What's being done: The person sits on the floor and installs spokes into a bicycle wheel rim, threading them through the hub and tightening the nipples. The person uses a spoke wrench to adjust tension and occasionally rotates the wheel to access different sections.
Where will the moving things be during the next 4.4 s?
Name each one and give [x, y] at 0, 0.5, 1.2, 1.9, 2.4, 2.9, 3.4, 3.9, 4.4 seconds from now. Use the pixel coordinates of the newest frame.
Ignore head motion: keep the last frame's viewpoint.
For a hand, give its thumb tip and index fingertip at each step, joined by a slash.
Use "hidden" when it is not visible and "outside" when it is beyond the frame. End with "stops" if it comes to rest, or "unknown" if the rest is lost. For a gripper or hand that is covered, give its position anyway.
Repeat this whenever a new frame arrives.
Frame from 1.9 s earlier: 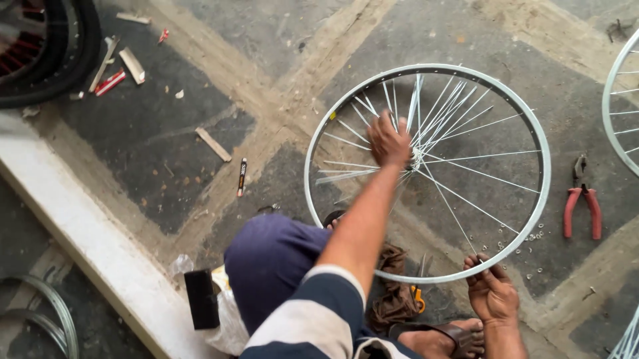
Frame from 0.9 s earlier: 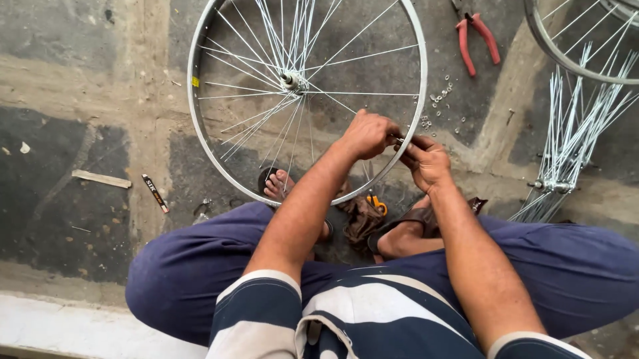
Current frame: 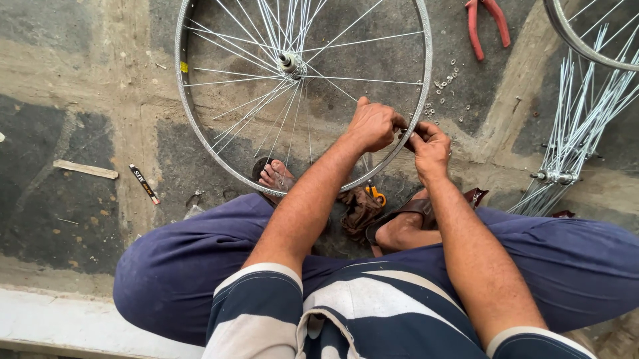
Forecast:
silver spoked bicycle wheel with yellow sticker: [301, 70] [288, 72] [288, 90] [286, 92] [287, 88] [284, 86] [284, 72] [293, 60] [288, 53]
left hand: [391, 125]/[404, 129] [383, 119]/[385, 107] [378, 125]/[379, 112] [379, 126]/[377, 115] [379, 128]/[379, 116] [381, 127]/[381, 110] [387, 120]/[385, 108] [310, 100]/[269, 96] [312, 97]/[303, 93]
right hand: [408, 132]/[410, 124] [394, 121]/[395, 113] [380, 132]/[380, 123] [380, 135]/[381, 124] [383, 137]/[384, 126] [381, 137]/[384, 125] [391, 135]/[389, 117] [381, 129]/[404, 100] [374, 128]/[401, 93]

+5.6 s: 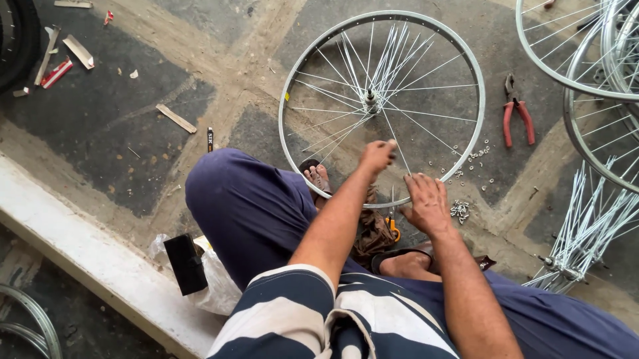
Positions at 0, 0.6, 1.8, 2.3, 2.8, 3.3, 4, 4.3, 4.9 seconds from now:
silver spoked bicycle wheel with yellow sticker: [379, 108] [389, 114] [370, 117] [382, 105] [393, 98] [395, 102] [392, 100] stops
left hand: [395, 141]/[396, 148] [364, 108]/[366, 105] [391, 168]/[394, 175] [409, 183]/[401, 187] [437, 176]/[431, 183] [447, 167]/[446, 176] stops
right hand: [403, 207]/[407, 177] [402, 223]/[400, 197] [397, 211]/[396, 192] [462, 189]/[474, 178] [482, 188]/[487, 182] [484, 174]/[481, 172] [492, 170]/[494, 166] [489, 175]/[491, 170] [487, 184]/[488, 178]

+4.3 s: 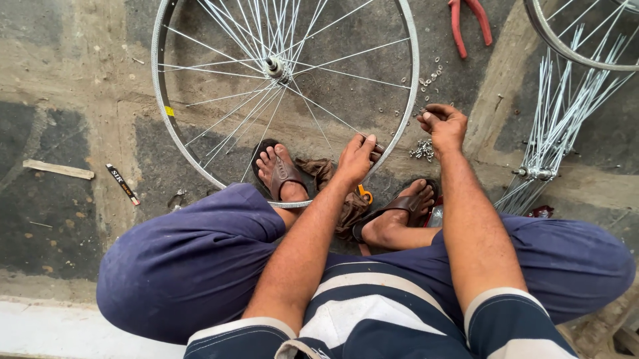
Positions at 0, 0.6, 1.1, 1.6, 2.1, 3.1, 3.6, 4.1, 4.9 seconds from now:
small metal spoke nipple: hidden hidden hidden hidden hidden hidden [427, 111] [425, 148] [406, 145]
left hand: [373, 135]/[376, 145] [374, 134]/[378, 143] [376, 134]/[380, 142] [377, 133]/[381, 142] [376, 132]/[380, 141] [376, 132]/[381, 140] [381, 131]/[386, 138] [386, 136]/[390, 137] [391, 134]/[395, 138]
right hand: [427, 114]/[428, 107] [428, 126]/[427, 117] [427, 113]/[428, 107] [430, 111]/[429, 109] [425, 119]/[424, 114] [433, 139]/[435, 135] [438, 107]/[436, 104] [432, 152]/[432, 141] [412, 148]/[414, 140]

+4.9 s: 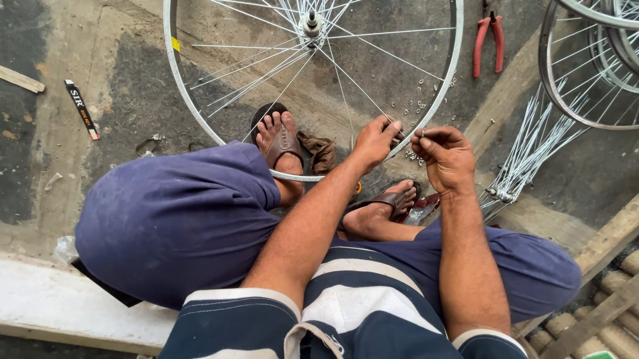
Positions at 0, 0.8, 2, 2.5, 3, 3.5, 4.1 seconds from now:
left hand: [399, 123]/[398, 129] [407, 121]/[405, 126] [408, 117]/[406, 126] [408, 115]/[402, 125] [397, 123]/[400, 112] [401, 128]/[410, 110] [394, 126]/[402, 113]
right hand: [425, 138]/[430, 131] [420, 139]/[436, 127] [420, 132]/[434, 126] [420, 133]/[426, 125] [412, 127]/[415, 119] [410, 131]/[413, 125] [403, 134]/[406, 126]

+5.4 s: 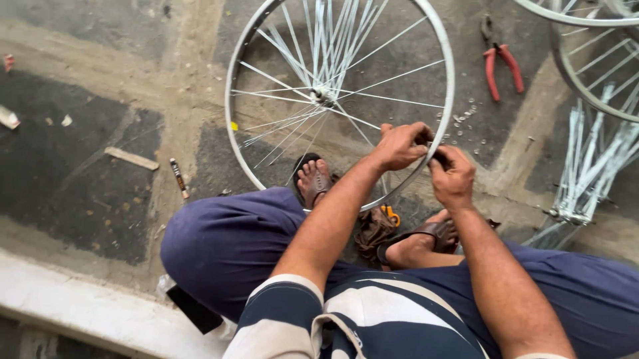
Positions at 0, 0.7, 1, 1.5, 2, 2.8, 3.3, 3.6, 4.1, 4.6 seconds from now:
silver spoked bicycle wheel with yellow sticker: [335, 98] [336, 94] [335, 94] [338, 96] [336, 91] [346, 80] [362, 77] [366, 83] [343, 66] [343, 66]
red-handled screwdriver: hidden hidden hidden hidden hidden hidden [505, 310] [455, 291] [467, 257] [491, 186]
left hand: [426, 149]/[429, 137] [428, 143]/[427, 138] [430, 138]/[426, 137] [430, 138]/[429, 135] [425, 137]/[424, 134] [421, 143]/[409, 136] [398, 146]/[393, 137] [396, 149]/[390, 141] [397, 137]/[389, 126] [404, 130]/[391, 118]
right hand: [432, 158]/[433, 148] [430, 156]/[436, 143] [431, 157]/[436, 142] [426, 158]/[436, 142] [428, 152]/[432, 137] [459, 138]/[470, 122] [536, 268]/[544, 267] [453, 303]/[457, 302] [509, 303]/[516, 293] [493, 213]/[501, 190]

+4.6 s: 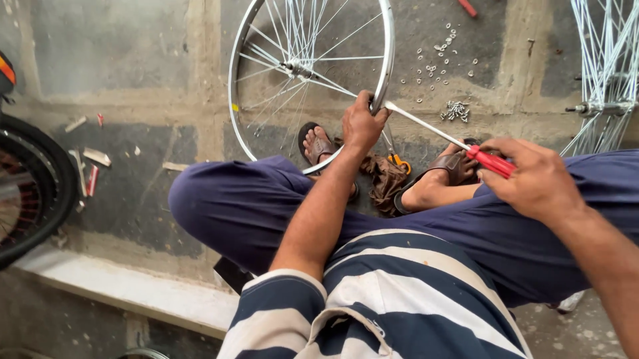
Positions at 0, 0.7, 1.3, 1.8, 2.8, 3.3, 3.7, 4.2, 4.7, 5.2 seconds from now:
silver spoked bicycle wheel with yellow sticker: [308, 70] [306, 70] [302, 71] [303, 73] [303, 78] [302, 82] [303, 82] [305, 82] [305, 82] [303, 89]
red-handled screwdriver: [454, 142] [453, 137] [447, 137] [448, 143] [452, 142] [446, 145] [448, 146] [450, 147] [452, 140] [509, 65]
left hand: [389, 107]/[373, 100] [383, 109]/[371, 100] [379, 109]/[372, 102] [381, 112]/[373, 103] [384, 114]/[375, 104] [384, 119]/[365, 96] [386, 119]/[367, 95] [390, 120]/[371, 97] [393, 116]/[374, 97] [407, 112]/[389, 95]
right hand: [481, 170]/[486, 142] [482, 160]/[486, 138] [478, 153]/[486, 137] [471, 172]/[479, 148] [492, 153]/[495, 136] [480, 163]/[489, 142] [486, 154]/[489, 143] [491, 153]/[497, 136] [491, 164]/[497, 144] [531, 76]/[547, 60]

